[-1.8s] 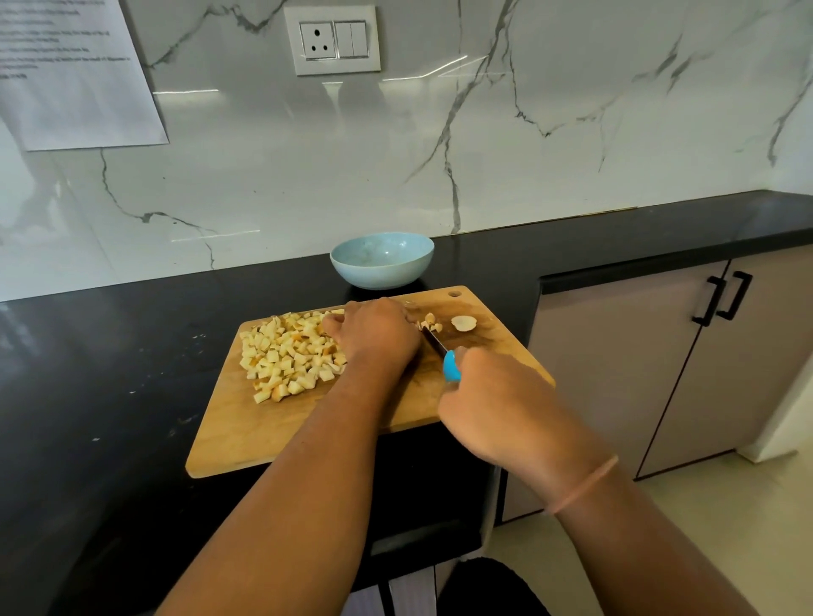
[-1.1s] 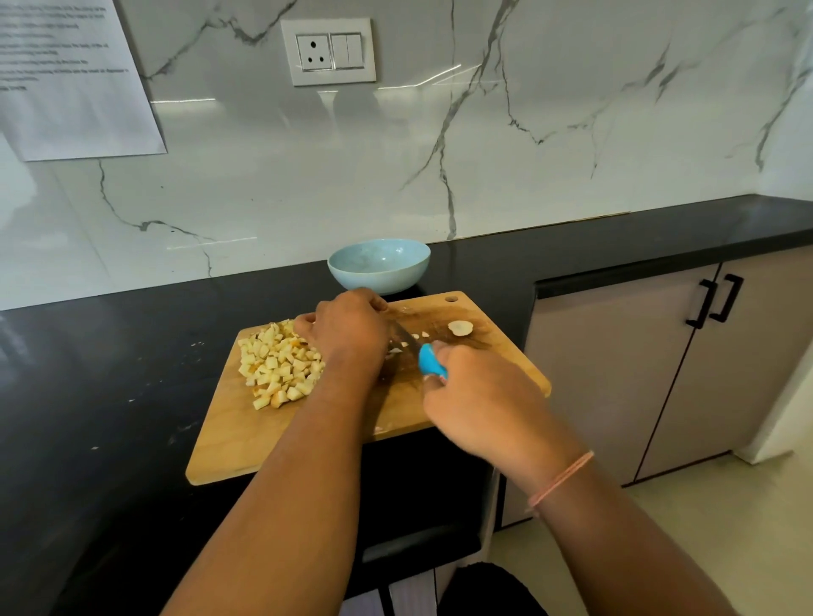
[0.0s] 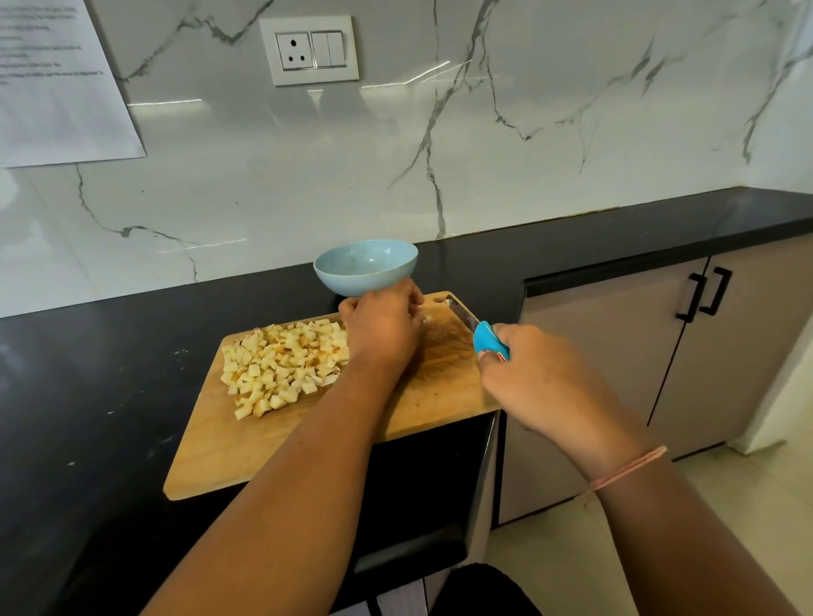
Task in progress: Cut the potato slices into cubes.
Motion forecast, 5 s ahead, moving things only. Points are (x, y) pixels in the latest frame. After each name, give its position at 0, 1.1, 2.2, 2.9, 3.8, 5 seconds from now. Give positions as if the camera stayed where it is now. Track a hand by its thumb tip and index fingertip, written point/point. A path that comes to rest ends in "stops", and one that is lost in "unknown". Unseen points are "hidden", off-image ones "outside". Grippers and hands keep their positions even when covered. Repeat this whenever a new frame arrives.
knife with blue handle: (484, 335) (449, 348) (463, 365) (470, 344) (456, 365) (466, 375)
round potato slice: (420, 314) (418, 335) (418, 336) (415, 329) (415, 334) (419, 345)
left hand: (420, 305)/(420, 296) (401, 323)/(407, 320) (401, 329)/(401, 319) (410, 333)/(406, 292) (400, 330)/(403, 338) (406, 332)/(405, 343)
right hand: (477, 345)/(480, 325) (446, 363)/(447, 367) (469, 378)/(463, 371) (467, 354)/(465, 350) (455, 381)/(454, 359) (463, 389)/(463, 362)

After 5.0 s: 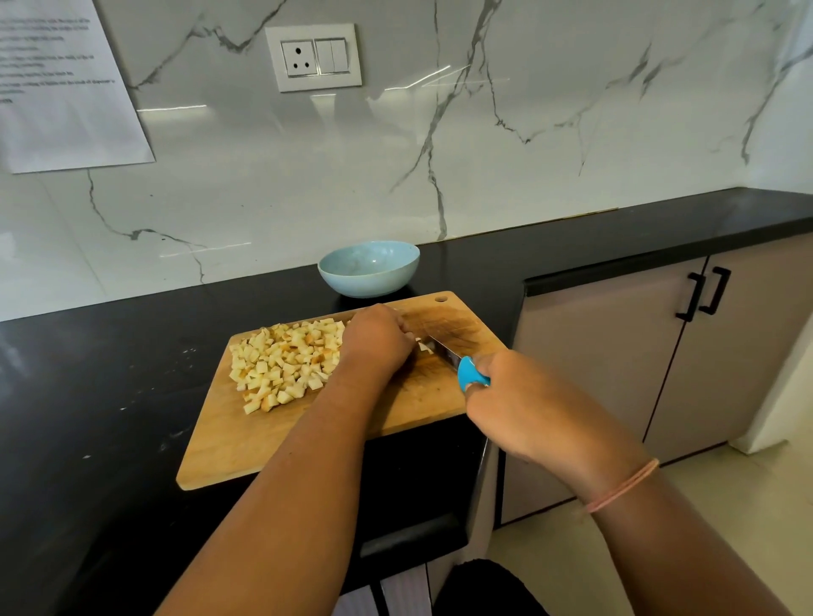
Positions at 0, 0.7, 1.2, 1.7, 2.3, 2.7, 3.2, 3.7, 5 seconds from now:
knife with blue handle: (466, 370) (473, 367) (468, 368) (478, 371) (438, 352) (438, 353) (457, 372) (443, 359) (457, 321)
round potato slice: (420, 343) (419, 341) (423, 342) (429, 343) (406, 340) (403, 345) (387, 343) (387, 343) hidden
left hand: (407, 330)/(407, 341) (390, 332)/(403, 326) (423, 337)/(424, 338) (421, 336)/(421, 335) (395, 326)/(402, 320) (394, 328)/(400, 323) (380, 322)/(392, 304) (361, 317)/(378, 295) (349, 302)/(354, 294)
right hand: (463, 383)/(463, 358) (467, 376)/(464, 354) (462, 374)/(463, 349) (475, 385)/(472, 365) (433, 355)/(432, 338) (443, 366)/(435, 354) (448, 384)/(449, 368) (439, 369)/(439, 357) (452, 326)/(457, 315)

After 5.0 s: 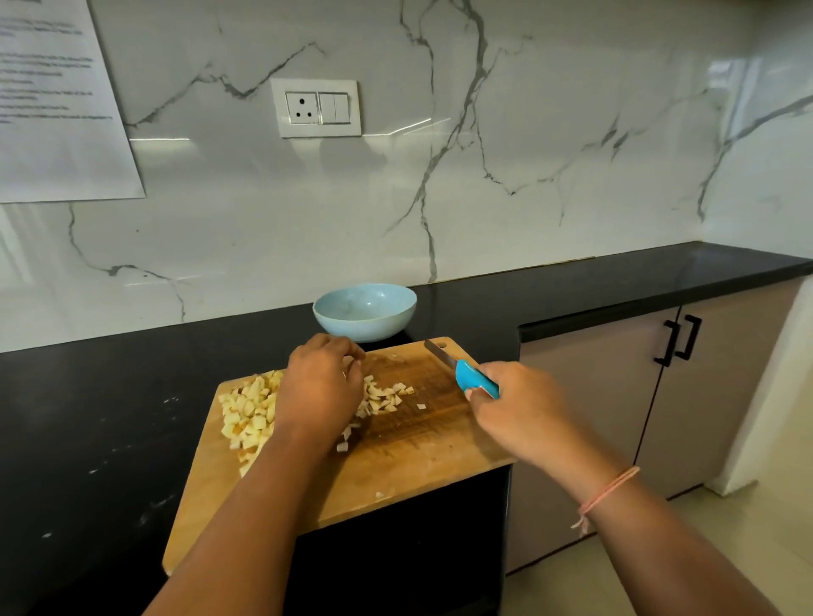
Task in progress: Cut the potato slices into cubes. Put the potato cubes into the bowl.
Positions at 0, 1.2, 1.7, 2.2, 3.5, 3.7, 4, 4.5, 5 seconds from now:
knife with blue handle: (467, 375) (470, 340) (468, 339) (475, 343) stops
bunch of potato cubes: (254, 414) (254, 414) (254, 414) (254, 414) (269, 415) (268, 413) (278, 418) (271, 416) (282, 410)
left hand: (354, 352)/(359, 343) (363, 352)/(367, 340) (336, 370)/(363, 343) (266, 349)/(282, 323) (211, 359)/(231, 353) (229, 358)/(245, 352) (238, 361)/(263, 376) (238, 366)/(256, 381) (244, 357)/(272, 364)
right hand: (465, 381)/(467, 367) (469, 346)/(473, 323) (471, 336)/(474, 313) (411, 407)/(401, 378) (289, 356)/(290, 357) (285, 368)/(301, 395) (254, 359)/(247, 365) (286, 392)/(276, 393) (310, 358)/(302, 365)

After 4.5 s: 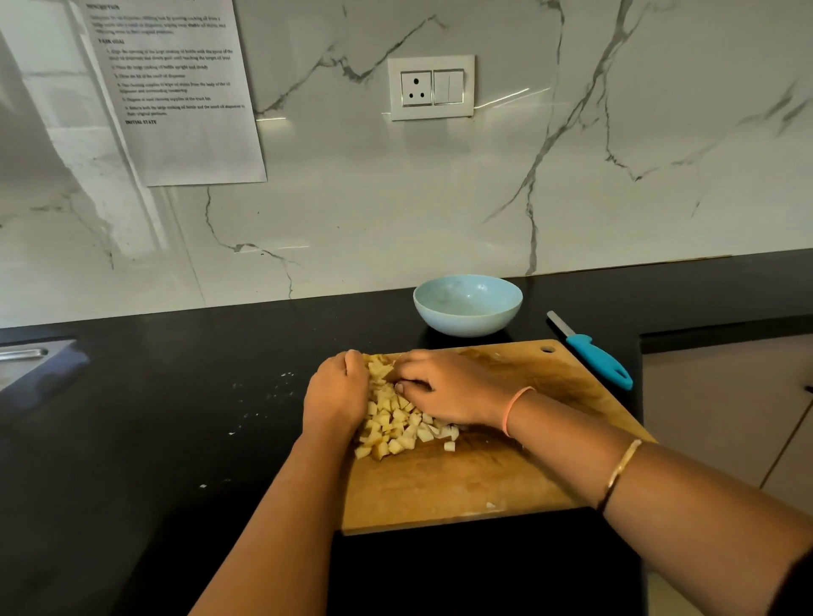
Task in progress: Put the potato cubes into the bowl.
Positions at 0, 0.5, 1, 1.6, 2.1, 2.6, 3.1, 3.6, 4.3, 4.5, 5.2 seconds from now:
bunch of potato cubes: (394, 413) (403, 407) (393, 400) (400, 403) (404, 404) (400, 402) (421, 411) (432, 388) (463, 352) (472, 330) (466, 311)
left hand: (350, 351)/(367, 368) (356, 343)/(380, 352) (379, 328)/(387, 330) (391, 333)/(416, 348) (416, 339)/(428, 361) (361, 334)/(384, 347) (405, 338)/(413, 353) (404, 336)/(425, 335) (431, 307)/(459, 300) (444, 290)/(470, 283) (441, 257)/(458, 263)
right hand: (396, 382)/(383, 381) (420, 351)/(409, 356) (429, 350)/(415, 355) (442, 342)/(430, 361) (450, 341)/(433, 353) (437, 342)/(430, 364) (423, 346)/(411, 357) (439, 332)/(422, 336) (468, 314)/(443, 317) (479, 294)/(463, 285) (480, 265)/(464, 270)

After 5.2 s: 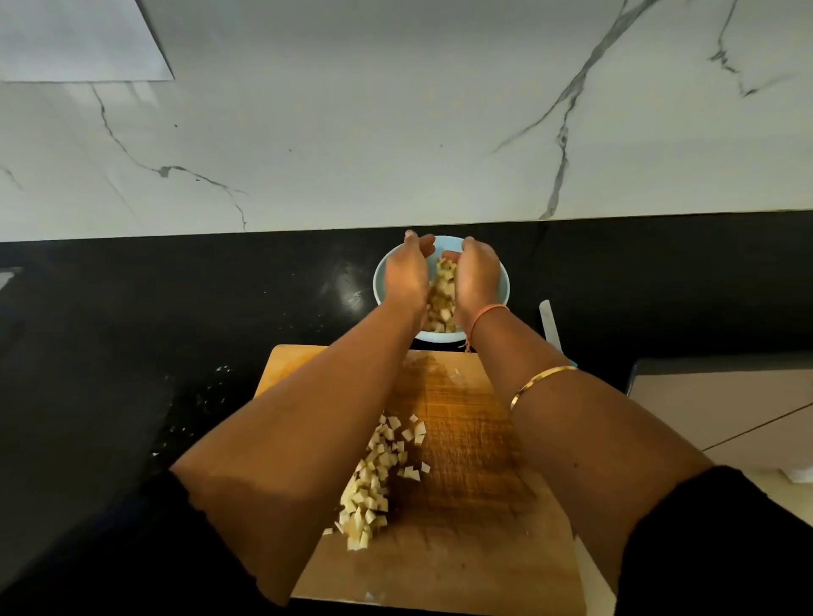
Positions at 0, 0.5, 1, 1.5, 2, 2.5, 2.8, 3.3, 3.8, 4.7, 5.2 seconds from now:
bunch of potato cubes: (375, 476) (375, 476) (375, 476) (330, 452) (306, 478) (314, 453) (317, 451) (325, 471) (341, 423) (445, 249) (427, 301)
left hand: (410, 238)/(437, 239) (408, 256)/(417, 235) (301, 343)/(322, 317) (295, 351)/(323, 344) (259, 336)/(290, 326) (263, 336)/(295, 329) (288, 361)/(318, 363) (322, 375)/(352, 383) (311, 378)/(351, 364) (413, 211)/(443, 204) (417, 242)/(426, 227)
right hand: (465, 245)/(445, 245) (469, 237)/(457, 234) (386, 362)/(375, 360) (335, 379)/(342, 353) (245, 414)/(257, 395) (283, 424)/(290, 393) (357, 406)/(363, 377) (337, 393)/(336, 376) (366, 384)/(341, 376) (471, 214)/(441, 221) (437, 233)/(428, 254)

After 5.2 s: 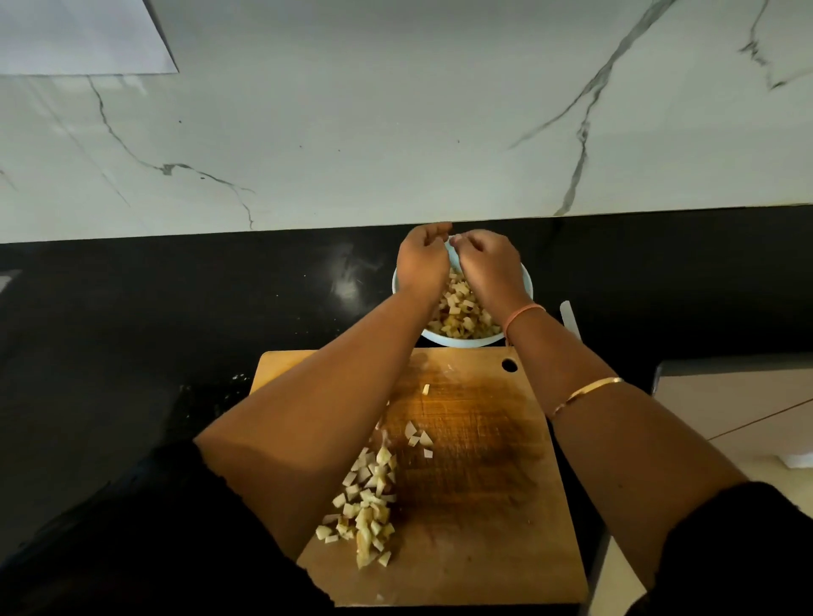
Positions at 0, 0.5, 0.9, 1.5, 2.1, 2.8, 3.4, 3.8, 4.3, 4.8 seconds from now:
bunch of potato cubes: (367, 498) (367, 498) (367, 498) (369, 468) (382, 465) (393, 461) (467, 363) (467, 291) (442, 344) (442, 344)
left hand: (439, 244)/(446, 228) (371, 300)/(380, 295) (300, 338)/(316, 336) (289, 371)/(311, 363) (293, 376)/(317, 377) (301, 379)/(326, 380) (350, 379)/(371, 384) (358, 396)/(373, 398) (326, 381)/(347, 388) (360, 408)/(378, 383)
right hand: (460, 236)/(449, 256) (430, 343)/(407, 358) (365, 377)/(351, 367) (275, 503)/(273, 441) (328, 552)/(348, 467) (381, 431)/(390, 429) (455, 312)/(447, 322) (470, 249)/(458, 250) (450, 288)/(432, 295) (405, 413)/(393, 389)

